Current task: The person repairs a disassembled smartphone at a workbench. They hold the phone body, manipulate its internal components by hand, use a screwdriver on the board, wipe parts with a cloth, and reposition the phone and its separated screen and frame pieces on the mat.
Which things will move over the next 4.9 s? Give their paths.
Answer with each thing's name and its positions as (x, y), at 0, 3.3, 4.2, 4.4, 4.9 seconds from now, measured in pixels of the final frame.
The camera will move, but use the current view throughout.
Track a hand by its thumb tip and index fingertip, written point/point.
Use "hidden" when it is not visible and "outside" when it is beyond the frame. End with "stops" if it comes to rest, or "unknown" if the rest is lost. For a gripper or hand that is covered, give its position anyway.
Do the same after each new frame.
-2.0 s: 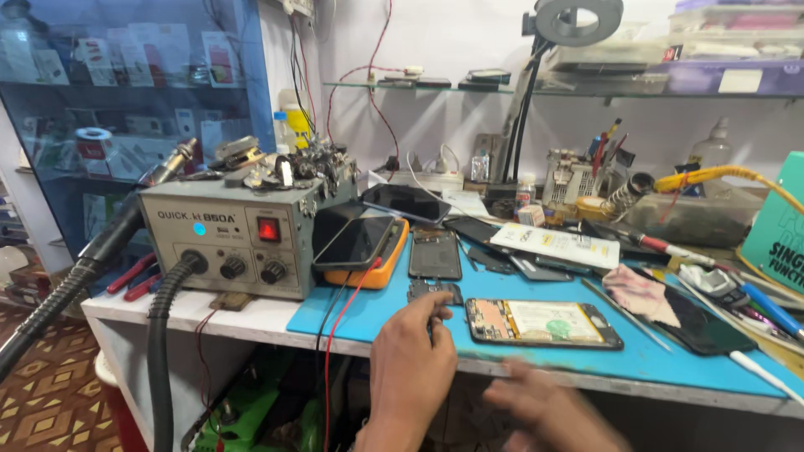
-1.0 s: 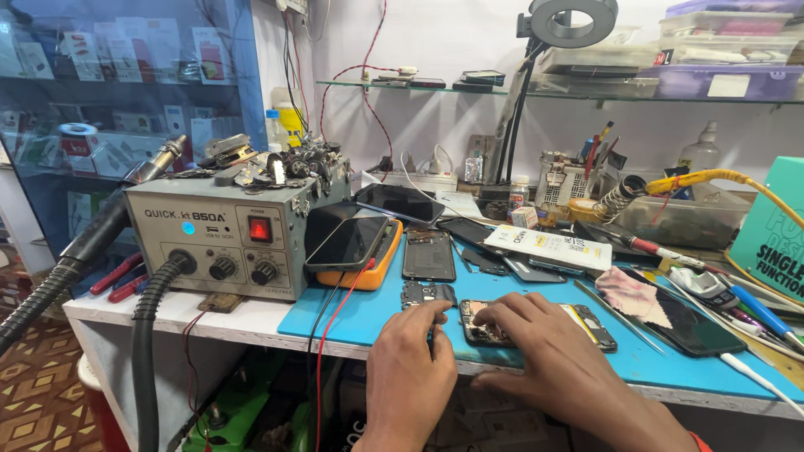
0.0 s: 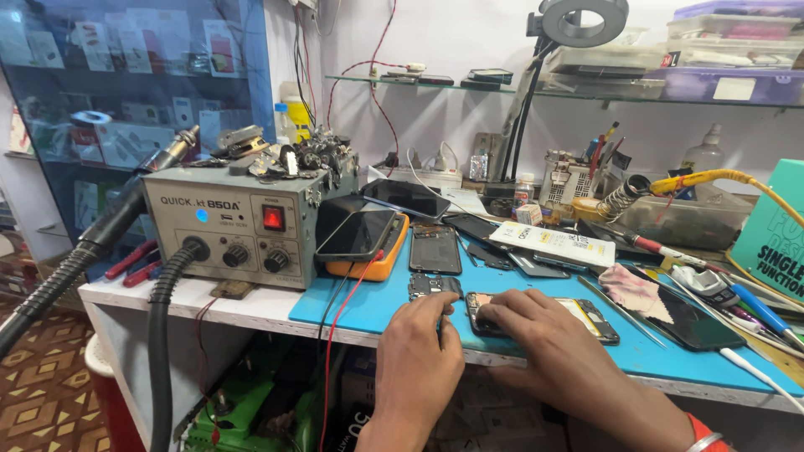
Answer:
black phone motherboard cover plate: (435, 288) (435, 288) (446, 287) (439, 291) (470, 264)
left hand: (445, 322)/(452, 297) (467, 417)/(465, 400) (433, 290)/(403, 261) (436, 300)/(409, 280) (475, 260)/(472, 261)
right hand: (496, 376)/(478, 309) (504, 413)/(491, 389) (479, 337)/(470, 292) (475, 293)/(466, 274) (468, 282)/(463, 262)

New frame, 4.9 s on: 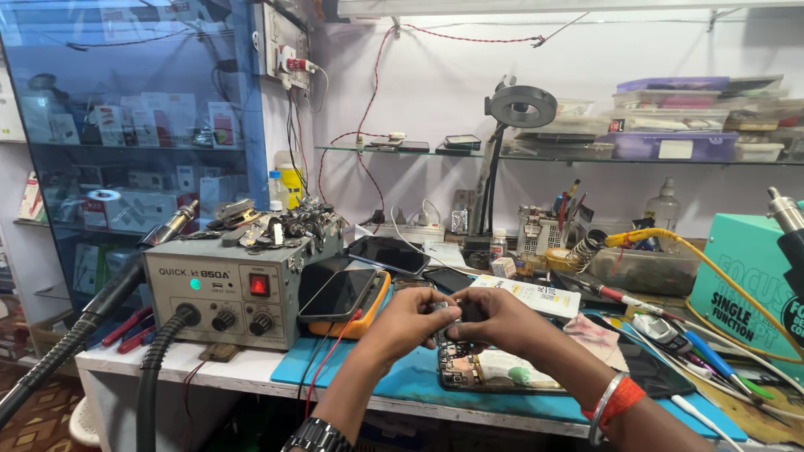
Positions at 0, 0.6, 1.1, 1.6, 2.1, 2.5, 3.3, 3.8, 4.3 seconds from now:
black phone motherboard cover plate: (447, 318) (465, 346) (464, 359) (462, 370) (454, 373) (454, 375) (462, 367) stops
left hand: (455, 312)/(453, 313) (430, 333)/(431, 328) (450, 356)/(443, 340) (450, 363)/(446, 345) (445, 362)/(452, 349) (442, 362)/(448, 351) (412, 351)/(410, 342) (414, 346)/(408, 351) (437, 327)/(422, 345)
right hand: (451, 334)/(446, 314) (460, 358)/(454, 335) (463, 367)/(462, 339) (460, 372)/(459, 349) (458, 439)/(450, 348) (471, 427)/(456, 355) (469, 422)/(460, 363) (465, 426)/(454, 351) (546, 347)/(541, 313)

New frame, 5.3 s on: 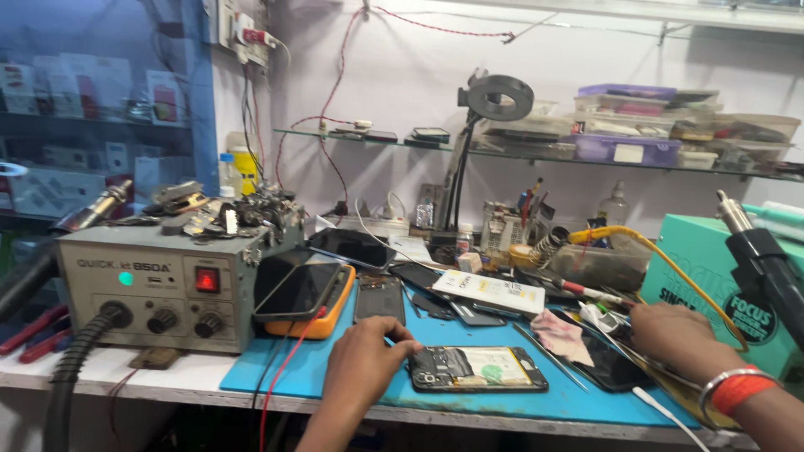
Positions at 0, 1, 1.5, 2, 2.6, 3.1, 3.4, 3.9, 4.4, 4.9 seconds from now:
purple precision screwdriver: hidden (628, 257) (448, 293) (441, 292) (436, 296) (428, 295) (425, 304) (431, 300) (427, 299) (457, 276)
left hand: (416, 347)/(404, 346) (422, 352)/(404, 350) (422, 351)/(405, 351) (422, 348)/(404, 347) (388, 353)/(413, 340) (406, 353)/(412, 343) (421, 359)/(406, 335) (421, 359)/(400, 325) stops
right hand: (638, 340)/(644, 332) (598, 268)/(604, 265) (437, 302)/(450, 250) (429, 304)/(434, 263) (427, 303)/(429, 267) (417, 304)/(425, 271) (412, 293)/(414, 270) (415, 294)/(417, 279) (413, 295)/(420, 278) (442, 280)/(454, 257)

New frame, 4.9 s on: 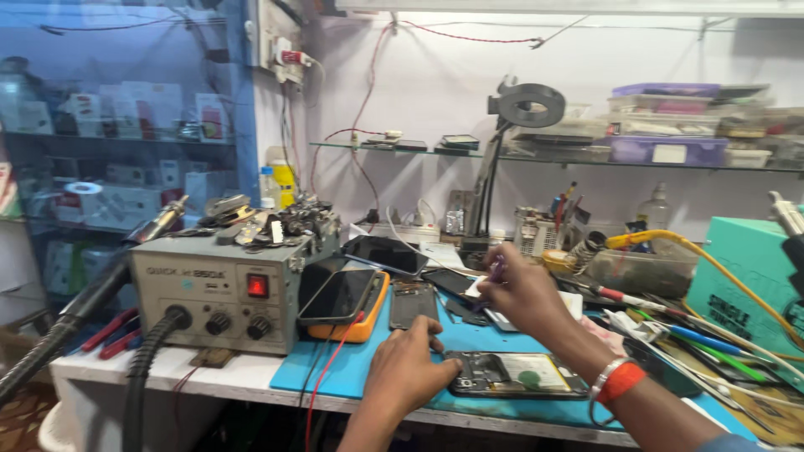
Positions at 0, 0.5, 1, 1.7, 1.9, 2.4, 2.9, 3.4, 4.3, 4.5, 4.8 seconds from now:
purple precision screwdriver: (490, 282) (501, 291) (476, 299) (473, 301) (472, 301) (476, 296) (464, 297) (480, 302) (500, 340) (503, 336) (494, 318)
left hand: (455, 366)/(433, 329) (455, 363)/(439, 337) (448, 347)/(445, 342) (439, 353)/(435, 352) (432, 345)/(436, 345) (437, 345)/(435, 347) (440, 351)/(425, 329) (436, 333)/(444, 322) (424, 370)/(468, 365) (425, 368)/(465, 365) (466, 382)/(467, 371)
right hand: (475, 286)/(486, 263) (492, 291)/(500, 274) (467, 299)/(477, 280) (467, 300)/(474, 280) (467, 301)/(475, 279) (470, 295)/(475, 273) (456, 297)/(464, 270) (476, 301)/(476, 274) (490, 335)/(491, 305) (490, 330)/(494, 299) (492, 318)/(489, 283)

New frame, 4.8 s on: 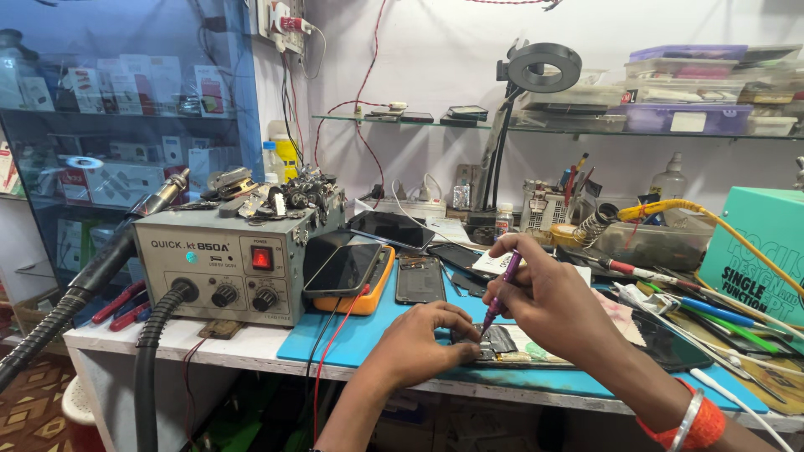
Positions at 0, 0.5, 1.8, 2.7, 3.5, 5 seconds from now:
purple precision screwdriver: (501, 291) (493, 283) (491, 285) (468, 296) (477, 301) (477, 279)
left hand: (472, 354)/(474, 344) (474, 350)/(468, 340) (470, 338)/(466, 326) (428, 337)/(461, 303) (430, 337)/(456, 299) (452, 322)/(444, 307)
right hand: (500, 291)/(496, 257) (490, 283)/(489, 248) (487, 285)/(488, 253) (459, 300)/(470, 278) (465, 298)/(466, 277) (475, 277)/(479, 259)

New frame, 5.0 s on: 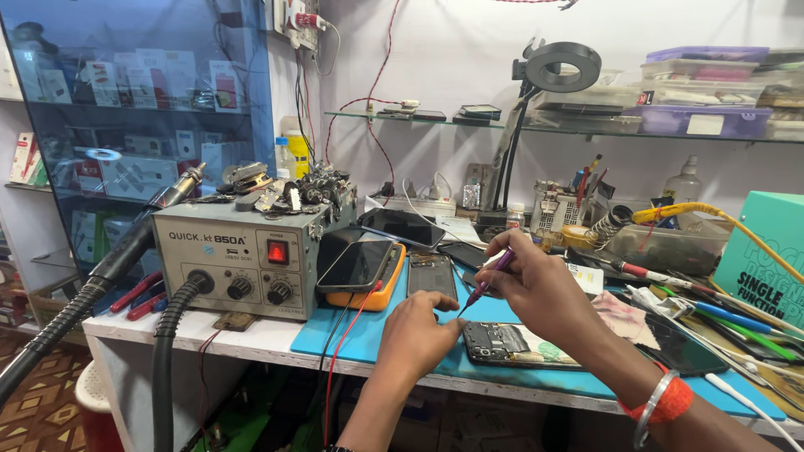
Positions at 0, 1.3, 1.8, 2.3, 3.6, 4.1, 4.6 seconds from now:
purple precision screwdriver: (487, 279) (515, 291) (519, 304) (515, 307) (516, 307) (518, 296) (505, 269)
left hand: (461, 321)/(452, 306) (445, 334)/(480, 317) (442, 342)/(485, 339) stops
right hand: (486, 277)/(490, 258) (508, 285)/(506, 259) (509, 292)/(510, 268) (500, 295)/(506, 271) (504, 306)/(516, 276) (506, 292)/(514, 263) (497, 272)/(504, 265)

